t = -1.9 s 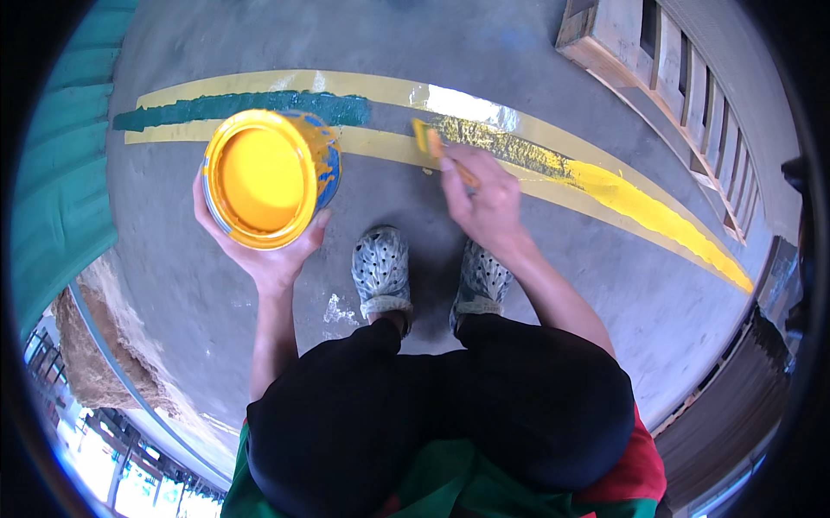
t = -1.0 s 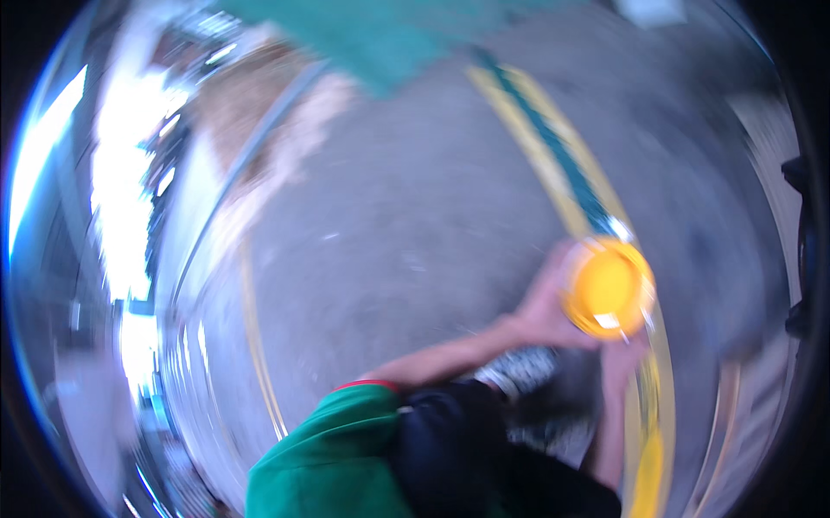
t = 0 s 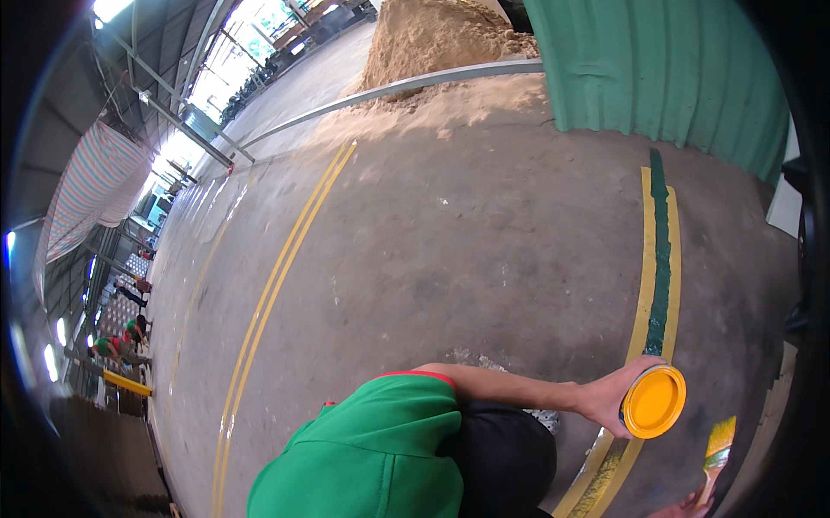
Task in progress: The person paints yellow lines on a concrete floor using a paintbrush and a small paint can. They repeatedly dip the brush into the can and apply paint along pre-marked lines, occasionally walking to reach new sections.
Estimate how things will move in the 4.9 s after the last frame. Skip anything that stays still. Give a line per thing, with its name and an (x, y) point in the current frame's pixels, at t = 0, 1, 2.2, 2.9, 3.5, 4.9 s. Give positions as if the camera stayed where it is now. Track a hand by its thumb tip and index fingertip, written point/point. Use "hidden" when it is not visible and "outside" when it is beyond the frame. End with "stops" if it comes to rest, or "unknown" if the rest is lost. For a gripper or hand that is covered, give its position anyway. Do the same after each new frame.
small can of yellow paint: (652, 401) (650, 416) (619, 471) (601, 493) (610, 469) (633, 412)
wooden-handled paintbrush: (713, 466) (665, 447) (632, 500) outside outside outside
left hand: (626, 439)/(664, 362) (622, 451)/(666, 383) (584, 483)/(651, 445) (573, 497)/(632, 481) (579, 478)/(639, 452) (605, 426)/(661, 386)

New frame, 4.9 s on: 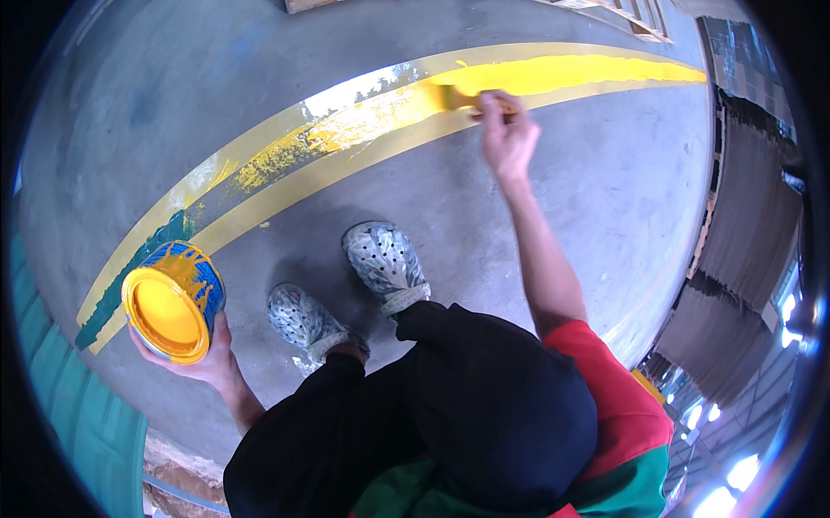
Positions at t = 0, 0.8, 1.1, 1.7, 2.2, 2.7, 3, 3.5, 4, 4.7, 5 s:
small can of yellow paint: (172, 300) (167, 296) (167, 295) (171, 322) (156, 347) (153, 351) (166, 341) (175, 285) (175, 266) (163, 309) (158, 332)
wooden-handled paintbrush: (469, 101) (410, 117) (531, 77) (263, 185) (314, 142) (376, 125) (294, 160) (132, 304) (173, 227) (310, 132) (246, 192)
left hand: (213, 305)/(130, 321) (196, 299)/(129, 312) (199, 299)/(133, 311) (214, 324)/(133, 343) (193, 345)/(129, 371) (189, 352)/(130, 368) (201, 337)/(142, 361) (217, 285)/(145, 297) (217, 266)/(140, 278) (200, 307)/(138, 330) (191, 323)/(136, 355)
right hand: (487, 95)/(486, 92) (430, 111)/(428, 108) (527, 86)/(527, 82) (281, 195)/(279, 183) (326, 155)/(319, 143) (384, 120)/(390, 111) (304, 159)/(307, 150) (116, 306)/(112, 286) (154, 194)/(163, 184) (319, 126)/(323, 114) (258, 192)/(254, 182)

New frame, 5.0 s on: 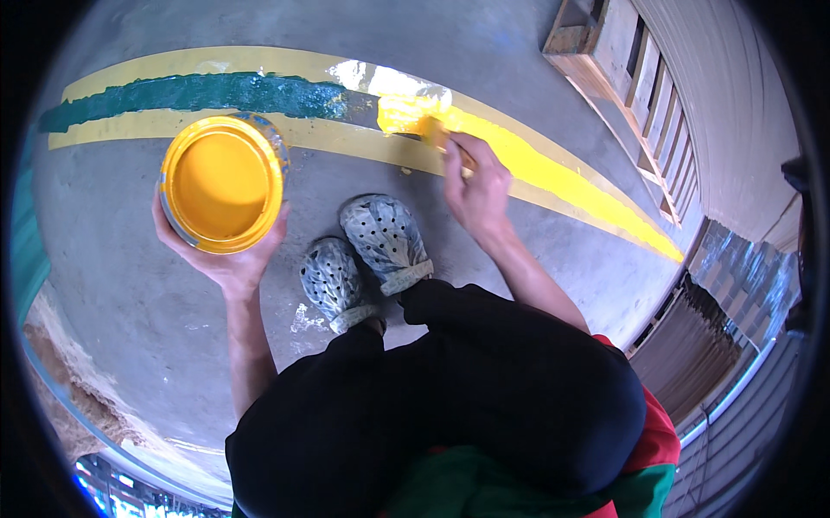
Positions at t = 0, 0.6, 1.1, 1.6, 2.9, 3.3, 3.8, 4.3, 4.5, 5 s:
small can of yellow paint: (224, 183) (223, 182) (218, 183) (201, 204) hidden hidden (95, 88) (116, 125) (135, 120) (174, 109)
wooden-handled paintbrush: (441, 139) (529, 174) (491, 158) (420, 139) (353, 99) outside hidden (64, 129) (94, 129) (257, 109)
left hand: (282, 206)/(157, 188) (280, 207)/(156, 187) (273, 206)/(151, 190) (261, 221)/(134, 218) unknown
right hand: (455, 150)/(458, 140) (533, 180)/(536, 174) (509, 170)/(508, 162) (426, 146)/(427, 137) (369, 91)/(368, 84) outside unknown

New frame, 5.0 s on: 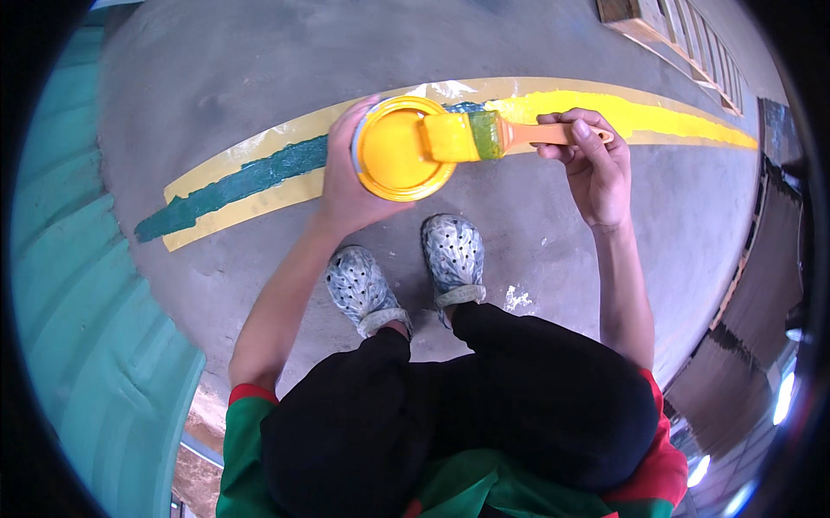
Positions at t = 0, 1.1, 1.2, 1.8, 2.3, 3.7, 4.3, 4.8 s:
small can of yellow paint: (405, 149) (271, 199) (272, 204) (262, 208) (235, 219) (167, 250) (224, 204) (260, 187)
wooden-handled paintbrush: (512, 133) (451, 133) (511, 130) (422, 147) (500, 121) (437, 140) (204, 218) (292, 174)
left hand: (420, 190)/(367, 109) (316, 239)/(200, 186) (317, 241)/(202, 191) (302, 241)/(197, 200) (286, 246)/(164, 224) (207, 272)/(125, 242) (266, 237)/(177, 183) (296, 221)/(215, 162)
right hand: (580, 125)/(561, 115) (468, 145)/(470, 136) (527, 134)/(526, 130) (439, 171)/(440, 157) (495, 147)/(497, 137) (455, 139)/(463, 134) (221, 220)/(230, 194) (341, 150)/(334, 142)

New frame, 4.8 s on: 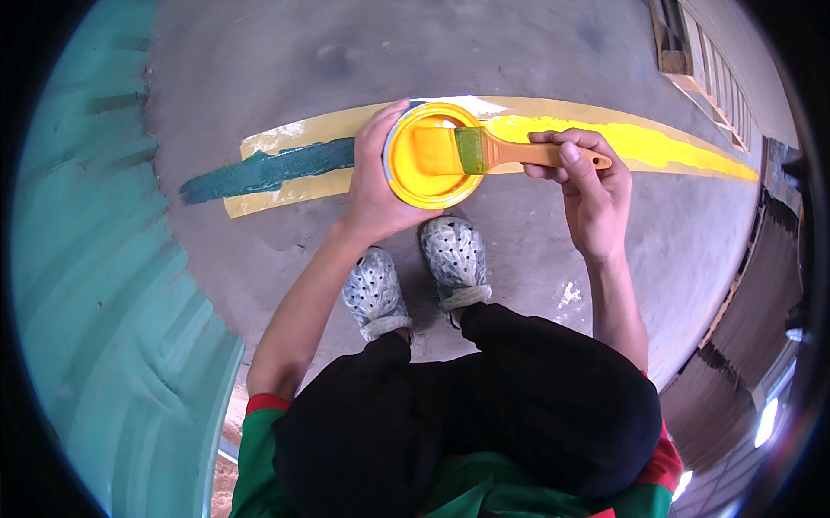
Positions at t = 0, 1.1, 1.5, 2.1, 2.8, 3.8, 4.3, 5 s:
small can of yellow paint: (434, 155) (312, 194) (301, 202) (247, 263) (189, 247) (234, 248) (246, 222) (219, 239)
wooden-handled paintbrush: (501, 152) (456, 148) (564, 156) (428, 145) (342, 158) (218, 205) (238, 223) (317, 153)
left hand: (449, 198)/(402, 113) (353, 227)/(251, 182) (349, 233)/(234, 195) (297, 269)/(187, 280) (234, 256)/(139, 256) (272, 260)/(193, 247) (289, 232)/(199, 219) (260, 246)/(182, 246)
right hand: (572, 147)/(553, 137) (471, 168)/(474, 157) (568, 165)/(572, 158) (434, 147)/(435, 137) (352, 164)/(355, 155) (233, 188)/(238, 176) (251, 213)/(249, 202) (334, 142)/(338, 140)

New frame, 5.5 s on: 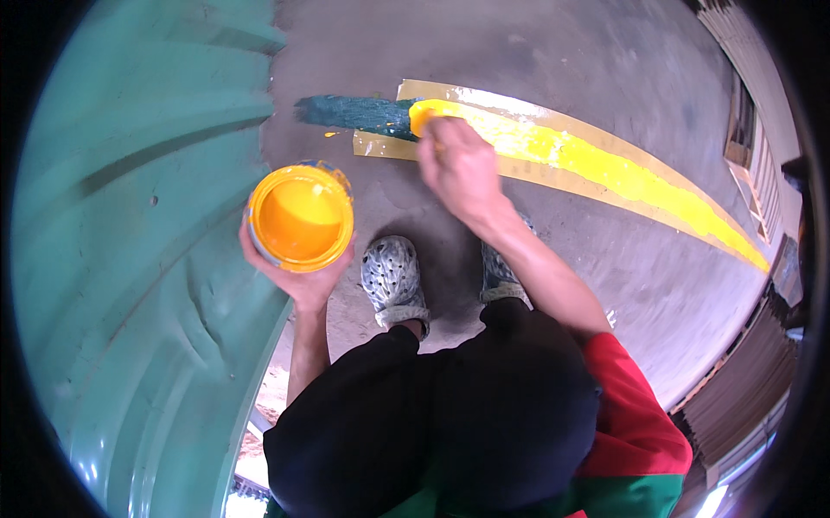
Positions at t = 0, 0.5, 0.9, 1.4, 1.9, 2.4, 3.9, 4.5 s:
small can of yellow paint: (301, 216) (295, 208) (296, 206) (299, 193) (289, 188) (303, 195) (270, 207) (272, 221)
wooden-handled paintbrush: (427, 124) (553, 164) (459, 137) (643, 195) (607, 179) (681, 217) (665, 196) (548, 148)
left hand: (351, 235)/(244, 219) (343, 229)/(235, 211) (345, 227)/(233, 210) (347, 212)/(239, 197) (334, 204)/(232, 194) (359, 220)/(220, 207) (320, 223)/(205, 220) (328, 241)/(201, 237)
right hand: (428, 138)/(429, 128) (570, 171)/(572, 168) (465, 159)/(465, 147) (660, 205)/(658, 201) (618, 202)/(624, 190) (695, 230)/(694, 226) (660, 206)/(667, 202) (543, 162)/(547, 153)

